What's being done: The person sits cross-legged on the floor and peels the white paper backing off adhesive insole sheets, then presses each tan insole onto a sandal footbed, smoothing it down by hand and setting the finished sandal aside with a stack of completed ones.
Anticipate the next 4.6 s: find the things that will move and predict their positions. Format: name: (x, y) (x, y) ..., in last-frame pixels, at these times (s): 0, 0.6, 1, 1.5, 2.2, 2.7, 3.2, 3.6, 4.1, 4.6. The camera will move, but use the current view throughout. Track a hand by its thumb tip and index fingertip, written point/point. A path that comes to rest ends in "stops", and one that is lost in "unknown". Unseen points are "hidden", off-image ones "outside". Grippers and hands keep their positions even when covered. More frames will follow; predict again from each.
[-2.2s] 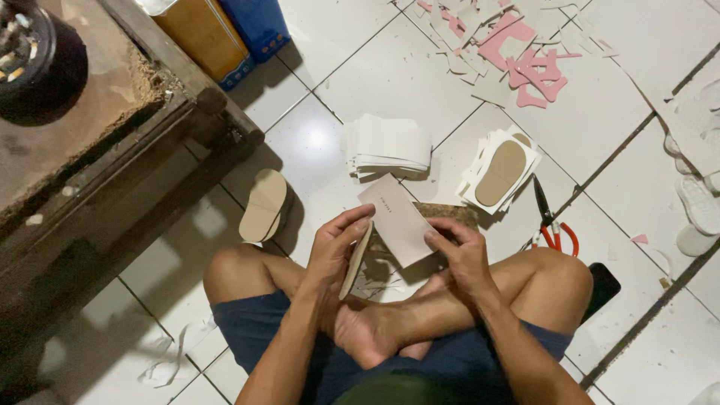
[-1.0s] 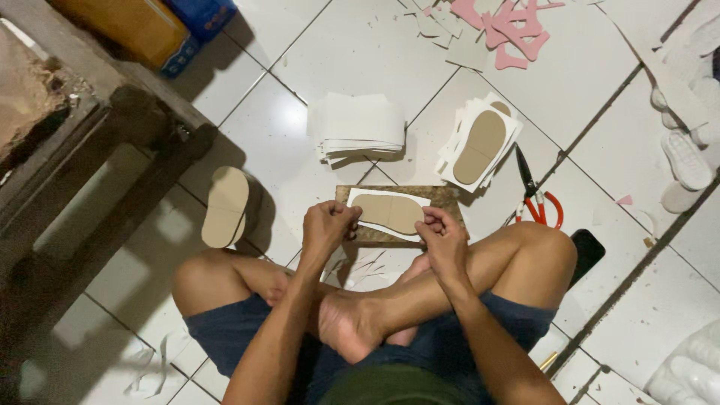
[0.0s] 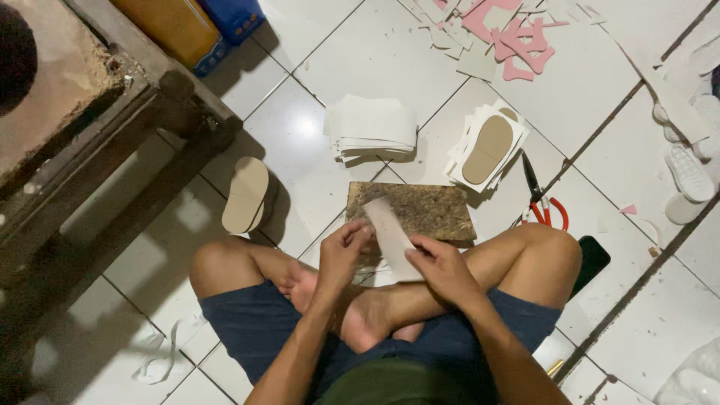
white rectangular sheet: (393, 239) (405, 267) (407, 268) (415, 232) (393, 210) (392, 210) (392, 210) (392, 210) (392, 212) (404, 270)
tan insole: hidden hidden hidden (418, 227) (504, 223) (393, 227) (396, 213) (393, 214) (391, 211) hidden
left hand: (371, 230)/(374, 229) (379, 249)/(381, 248) (386, 254)/(388, 245) (381, 247)/(377, 223) (366, 219)/(353, 200) (360, 220)/(360, 223) (365, 212)/(361, 221) (363, 213)/(359, 222) (379, 230)/(367, 244) (375, 247)/(378, 245)
right hand: (408, 255)/(406, 243) (422, 247)/(419, 242) (428, 242)/(423, 240) (432, 249)/(424, 228) (510, 222)/(516, 207) (416, 235)/(423, 210) (427, 224)/(433, 209) (423, 225)/(428, 211) (393, 243)/(398, 202) (423, 254)/(417, 247)

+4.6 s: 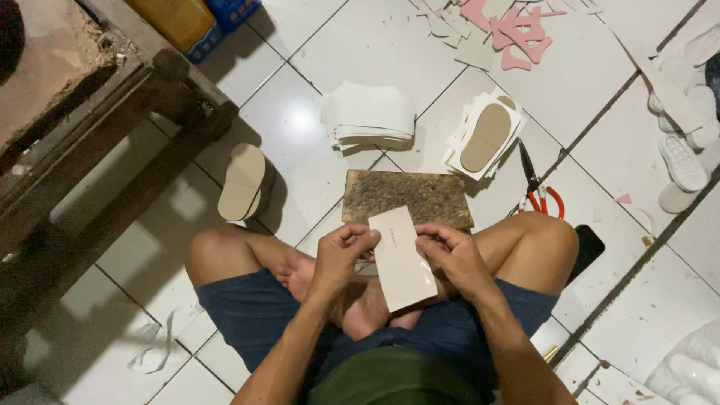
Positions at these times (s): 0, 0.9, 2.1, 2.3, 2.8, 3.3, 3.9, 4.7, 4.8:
white rectangular sheet: (402, 258) (405, 278) (401, 205) (401, 205) (399, 204) (395, 233) (401, 233) (397, 264) (395, 262)
tan insole: hidden hidden hidden hidden hidden (394, 233) (401, 233) (398, 265) (395, 263)
left hand: (372, 236)/(375, 234) (379, 230)/(384, 230) (356, 267)/(371, 232) (346, 268)/(356, 246) (359, 239)/(374, 214) (378, 227)/(374, 210) (371, 236)/(381, 230) (389, 240)/(391, 213) (386, 238)/(387, 213)
right hand: (420, 243)/(414, 236) (411, 244)/(409, 245) (335, 245)/(334, 208) (331, 232)/(327, 193) (417, 159)/(395, 150) (412, 246)/(408, 236) (426, 245)/(426, 241) (422, 276)/(424, 275) (414, 276)/(413, 267)

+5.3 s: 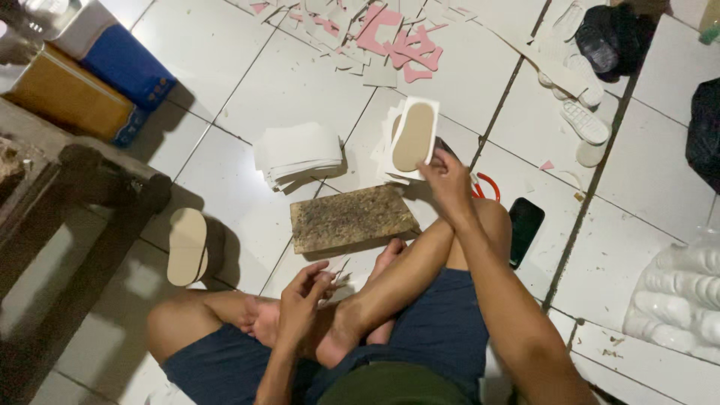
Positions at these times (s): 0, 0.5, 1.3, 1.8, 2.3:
worn brown rectangular block: (352, 219) (352, 219) (322, 229) stops
white rectangular sheet: (302, 149) (302, 149) (297, 147) (333, 149) (329, 229)
tan insole: (186, 246) (186, 246) (190, 243) (198, 236) (262, 255)
left hand: (327, 277)/(327, 263) (319, 245)/(300, 225) (234, 229)/(196, 213) (219, 237)/(177, 225) (251, 240)/(244, 225)
right hand: (422, 157)/(427, 149) (395, 206)/(402, 201) (314, 162)/(310, 150) (352, 146)/(348, 139) (331, 281)/(323, 267)

